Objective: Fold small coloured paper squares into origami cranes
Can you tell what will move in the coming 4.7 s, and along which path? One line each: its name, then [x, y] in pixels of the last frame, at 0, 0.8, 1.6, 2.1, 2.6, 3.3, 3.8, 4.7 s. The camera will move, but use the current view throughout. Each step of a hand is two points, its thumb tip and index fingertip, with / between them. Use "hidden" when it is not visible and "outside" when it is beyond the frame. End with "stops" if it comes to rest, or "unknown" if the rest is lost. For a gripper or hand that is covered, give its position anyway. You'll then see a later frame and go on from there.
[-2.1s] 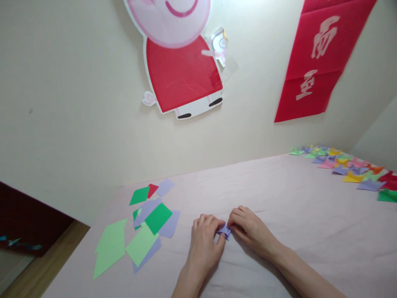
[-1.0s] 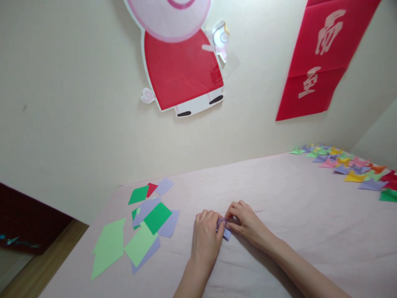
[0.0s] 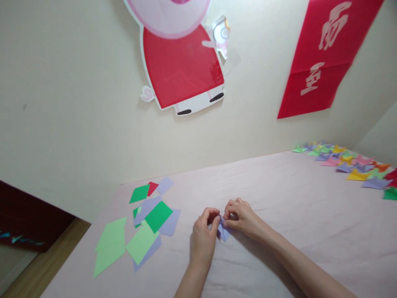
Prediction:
folded lavender origami paper: [223, 228] [223, 229] [221, 218] [224, 219] stops
left hand: [218, 217]/[220, 216] [221, 215]/[224, 223] [226, 219]/[226, 212] [230, 219]/[229, 216] [225, 212]/[226, 218] [223, 210]/[225, 220] [224, 210]/[225, 222] [221, 219]/[223, 218]
right hand: [224, 221]/[226, 223] [224, 220]/[227, 223] [227, 214]/[220, 215] [228, 214]/[223, 218] [226, 210]/[225, 212] [227, 206]/[230, 216] stops

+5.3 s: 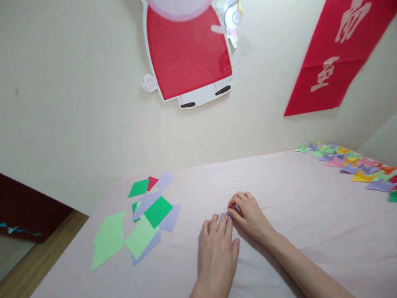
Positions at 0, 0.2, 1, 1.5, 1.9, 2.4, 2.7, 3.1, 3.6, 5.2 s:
folded lavender origami paper: [224, 217] [226, 217] [226, 221] [225, 218] [229, 218] [227, 220] [228, 221] [232, 220] [227, 222] [233, 228]
left hand: [236, 237]/[232, 218] [237, 238]/[233, 220] [236, 242]/[228, 223] [243, 241]/[229, 215] [245, 240]/[228, 214] [238, 246]/[222, 219] [232, 246]/[220, 221] [231, 225]/[232, 216] [229, 232]/[229, 219] [229, 236]/[236, 233]
right hand: [231, 208]/[231, 211] [233, 209]/[230, 211] [231, 210]/[226, 199] [231, 209]/[226, 196] [237, 205]/[227, 194] [235, 206]/[227, 195] [239, 207]/[226, 202] [238, 210]/[229, 214] [236, 214]/[228, 218] unknown

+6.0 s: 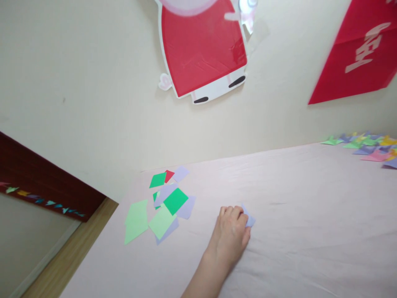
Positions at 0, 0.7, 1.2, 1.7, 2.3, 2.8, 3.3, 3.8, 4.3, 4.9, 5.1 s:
folded lavender origami paper: [248, 219] [251, 224] [248, 220] [246, 219] [245, 219] [245, 219] [246, 219] [246, 201] [250, 208] [253, 210] [249, 209]
left hand: [248, 228]/[249, 227] [246, 220]/[249, 221] [243, 213]/[247, 218] [242, 212]/[246, 216] [242, 209]/[246, 215] [246, 212]/[248, 213] [246, 205]/[248, 214] [252, 205]/[250, 199] [257, 213]/[259, 213] [255, 204]/[257, 216] [253, 203]/[252, 213]

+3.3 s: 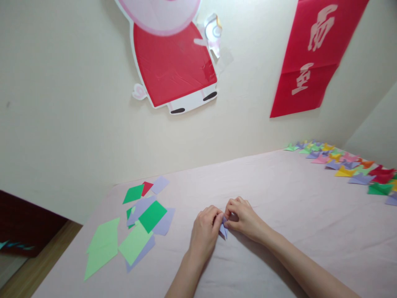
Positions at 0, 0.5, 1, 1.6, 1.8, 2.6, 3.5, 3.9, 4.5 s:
folded lavender origami paper: [223, 227] [223, 209] [227, 216] [229, 217] [226, 216] [225, 217] [225, 216] [223, 222] [225, 221]
left hand: [222, 213]/[225, 222] [228, 212]/[227, 206] [232, 220]/[235, 220] [229, 212]/[234, 222] [228, 210]/[229, 220] [224, 211]/[227, 223] [223, 210]/[224, 224] [219, 214]/[220, 219] [238, 255]/[227, 223]
right hand: [225, 221]/[227, 222] [228, 208]/[230, 213] [228, 214]/[223, 218] [225, 213]/[221, 214] [227, 210]/[223, 212] [225, 208]/[227, 216] [228, 204]/[234, 216] [225, 209]/[227, 214] [231, 209]/[229, 211]

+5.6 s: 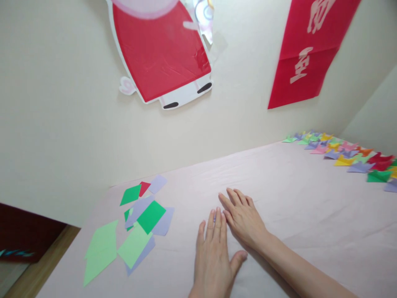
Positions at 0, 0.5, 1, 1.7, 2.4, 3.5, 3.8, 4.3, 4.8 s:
folded lavender origami paper: [215, 218] [227, 217] [223, 217] [207, 216] [211, 219] [215, 221] [216, 220] [216, 219] [211, 212]
left hand: [241, 249]/[222, 216] [242, 248]/[225, 216] [238, 249]/[219, 219] [219, 242]/[203, 218] [212, 222]/[213, 215] [212, 218]/[215, 216] [212, 219]/[213, 223] [211, 216]/[212, 222] [206, 212]/[208, 216]
right hand: [226, 208]/[219, 195] [232, 205]/[226, 193] [232, 208]/[223, 196] [218, 223]/[210, 215] [222, 217]/[212, 217] [219, 214]/[221, 219] [219, 212]/[221, 218] stops

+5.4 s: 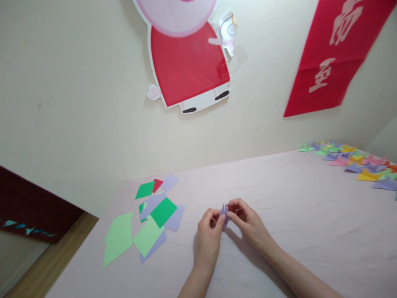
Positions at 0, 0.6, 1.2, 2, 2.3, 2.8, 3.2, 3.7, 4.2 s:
right hand: [228, 211]/[228, 213] [228, 212]/[232, 219] [227, 213]/[230, 218] [228, 213]/[231, 218] [224, 216]/[227, 219] [226, 214]/[228, 218] [226, 216]/[229, 221] [226, 217]/[229, 223] [227, 217]/[232, 225]

